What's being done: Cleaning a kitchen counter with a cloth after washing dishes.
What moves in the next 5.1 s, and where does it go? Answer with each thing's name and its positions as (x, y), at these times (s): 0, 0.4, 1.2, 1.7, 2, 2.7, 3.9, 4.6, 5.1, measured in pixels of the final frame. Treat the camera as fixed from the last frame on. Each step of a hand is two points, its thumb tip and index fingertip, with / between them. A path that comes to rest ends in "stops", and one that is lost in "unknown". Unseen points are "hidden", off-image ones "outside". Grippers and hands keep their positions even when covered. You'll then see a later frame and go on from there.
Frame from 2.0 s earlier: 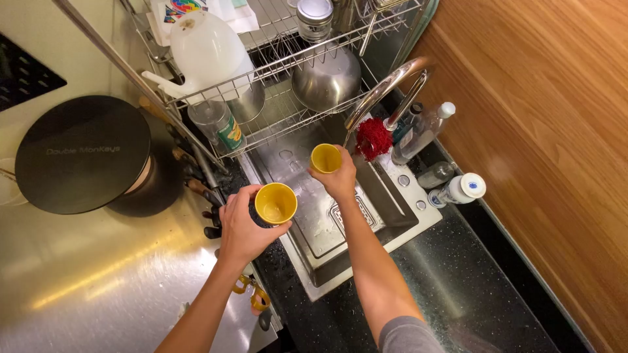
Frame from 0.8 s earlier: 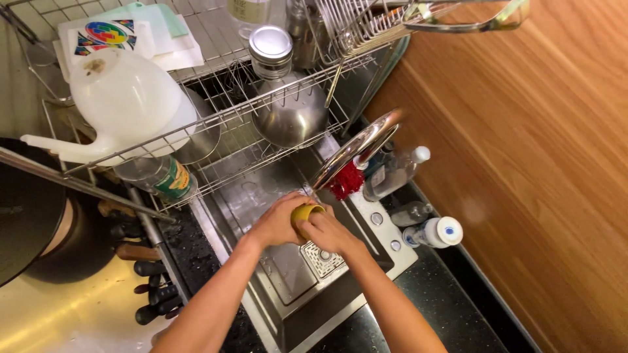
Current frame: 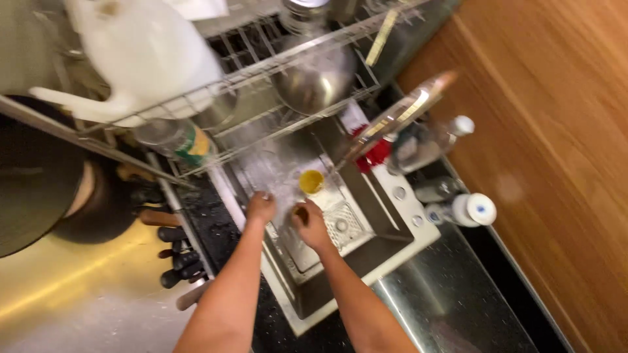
yellow cup: (299, 215) (309, 214) (319, 191) (318, 188) (313, 192) (306, 201) (294, 200) (304, 200) (292, 212)
left hand: (280, 195)/(272, 194) (286, 204)/(289, 198) (300, 173)/(325, 182) (297, 171)/(309, 173) (298, 173)/(309, 178) (286, 192)/(294, 199) (304, 192)/(298, 186) (292, 193)/(296, 196) (301, 230)/(284, 194)
right hand: (298, 217)/(302, 203) (318, 220)/(313, 197) (332, 194)/(337, 176) (361, 169)/(364, 165) (328, 197)/(337, 190) (301, 201)/(298, 204) (314, 183)/(303, 193) (343, 189)/(331, 185) (395, 165)/(369, 158)

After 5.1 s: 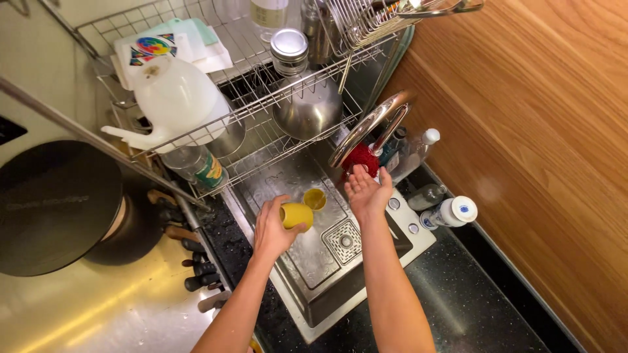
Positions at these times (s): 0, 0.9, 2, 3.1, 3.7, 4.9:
yellow cup: (296, 217) (255, 144) (249, 154) stops
yellow cup: (314, 199) (314, 199) (306, 209) (308, 197) (306, 206) (305, 212)
left hand: (304, 226)/(287, 196) (266, 156)/(240, 126) (296, 205)/(293, 208) (289, 189)/(306, 191) (292, 189)/(302, 195) (299, 199)/(304, 201)
right hand: (380, 167)/(358, 164) (312, 226)/(315, 213) (320, 201)/(330, 199) (341, 186)/(357, 171) (293, 218)/(299, 221) (321, 189)/(317, 207)

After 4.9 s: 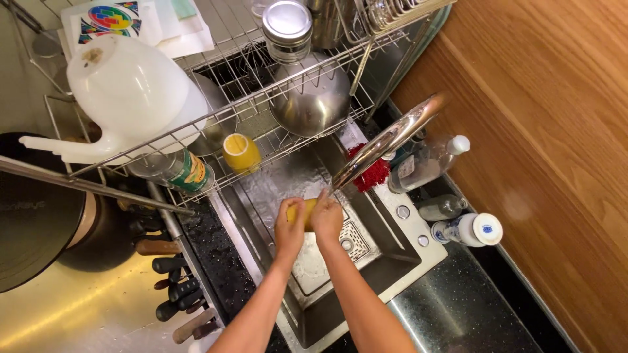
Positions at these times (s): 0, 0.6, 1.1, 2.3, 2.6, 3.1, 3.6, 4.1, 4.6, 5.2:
yellow cup: (303, 214) (299, 214) (299, 217) (290, 190) (281, 138) (275, 150) (269, 162) stops
left hand: (297, 203)/(302, 203) (277, 202)/(292, 206) (281, 202)/(292, 208) (301, 205)/(280, 176) (289, 155)/(280, 123) (282, 141)/(268, 101) (311, 296)/(315, 236) (327, 315)/(323, 280) outside outside
right hand: (322, 190)/(317, 209) (283, 223)/(289, 224) (290, 217)/(288, 224) (389, 169)/(362, 164) (391, 176)/(360, 169) (339, 214)/(326, 218) (328, 241)/(331, 231) (329, 235)/(356, 231) outside outside

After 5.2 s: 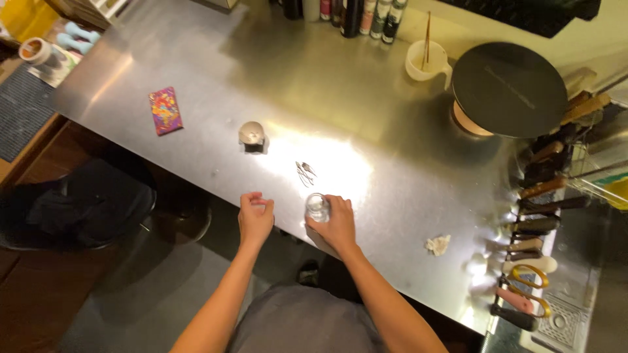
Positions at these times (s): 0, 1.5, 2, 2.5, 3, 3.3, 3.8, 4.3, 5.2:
small grey bowl: (252, 135) outside hidden hidden hidden hidden hidden hidden hidden
small clear glass jar: (317, 208) outside outside hidden hidden hidden hidden hidden hidden
left hand: (272, 201)/(257, 195) outside unknown
right hand: (306, 221)/(322, 199) outside unknown

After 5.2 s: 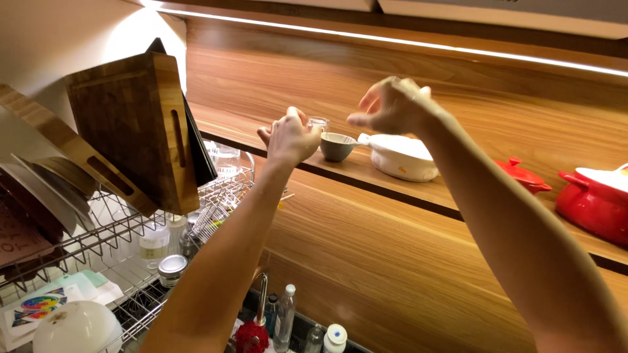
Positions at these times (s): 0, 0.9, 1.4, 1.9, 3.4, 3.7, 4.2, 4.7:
colorful purple flat box: hidden hidden hidden hidden hidden hidden (382, 237) (300, 82)
left hand: (322, 120)/(303, 120) (315, 90)/(303, 102) (282, 327)/(278, 312) unknown
right hand: (347, 123)/(364, 110) (328, 136)/(349, 109) unknown

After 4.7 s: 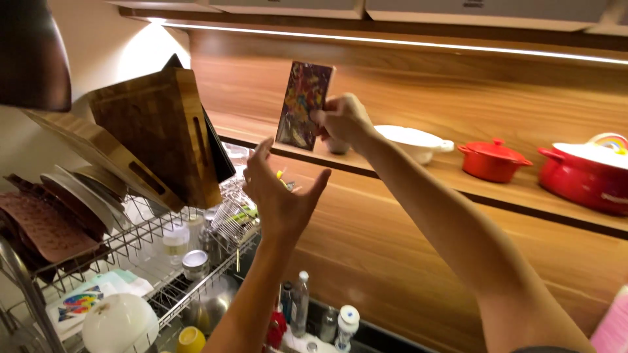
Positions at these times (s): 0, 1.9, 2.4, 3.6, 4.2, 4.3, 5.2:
right hand: (313, 113)/(313, 118) (312, 105)/(320, 98) (313, 107)/(327, 99) outside outside outside outside

